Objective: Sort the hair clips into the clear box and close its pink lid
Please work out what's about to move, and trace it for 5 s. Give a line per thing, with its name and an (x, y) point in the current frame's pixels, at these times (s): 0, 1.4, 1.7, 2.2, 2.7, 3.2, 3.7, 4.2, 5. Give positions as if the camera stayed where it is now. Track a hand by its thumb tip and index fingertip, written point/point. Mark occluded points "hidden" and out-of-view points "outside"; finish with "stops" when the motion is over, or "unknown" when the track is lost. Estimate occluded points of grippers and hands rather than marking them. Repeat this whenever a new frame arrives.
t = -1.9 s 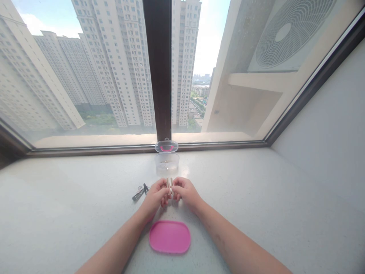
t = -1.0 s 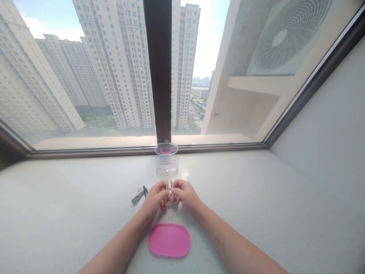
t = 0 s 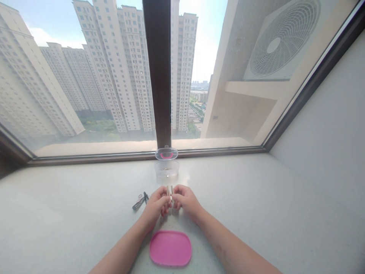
right hand: (172, 197)/(174, 196) (172, 197)/(174, 197) (172, 198)/(173, 197) (172, 198)/(173, 197) (172, 197)/(173, 196) (172, 197)/(173, 196) (172, 197)/(174, 196) (173, 194)/(174, 194) (170, 193)/(174, 189)

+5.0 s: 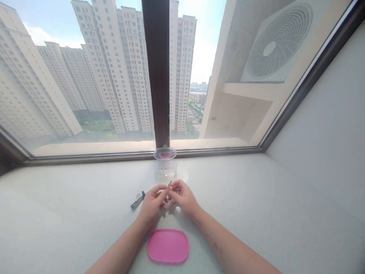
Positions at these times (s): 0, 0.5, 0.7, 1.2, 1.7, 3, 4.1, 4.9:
gold hair clip: (165, 194) (167, 194) (166, 194) (169, 193) (157, 181) (161, 180) (162, 186) (162, 186)
gold hair clip: (169, 186) (170, 187) (170, 187) (169, 188) (157, 177) (161, 177) (164, 178) (164, 178)
left hand: (170, 190)/(170, 190) (169, 189)/(169, 192) (169, 189)/(169, 191) (168, 189)/(168, 190) (153, 179)/(153, 177) (159, 177)/(161, 178) (146, 191)/(138, 193) (146, 195)/(142, 200)
right hand: (168, 192)/(172, 188) (171, 191)/(172, 187) (175, 186)/(174, 184) (172, 188)/(171, 190) (175, 186)/(174, 190) (172, 189)/(172, 194) stops

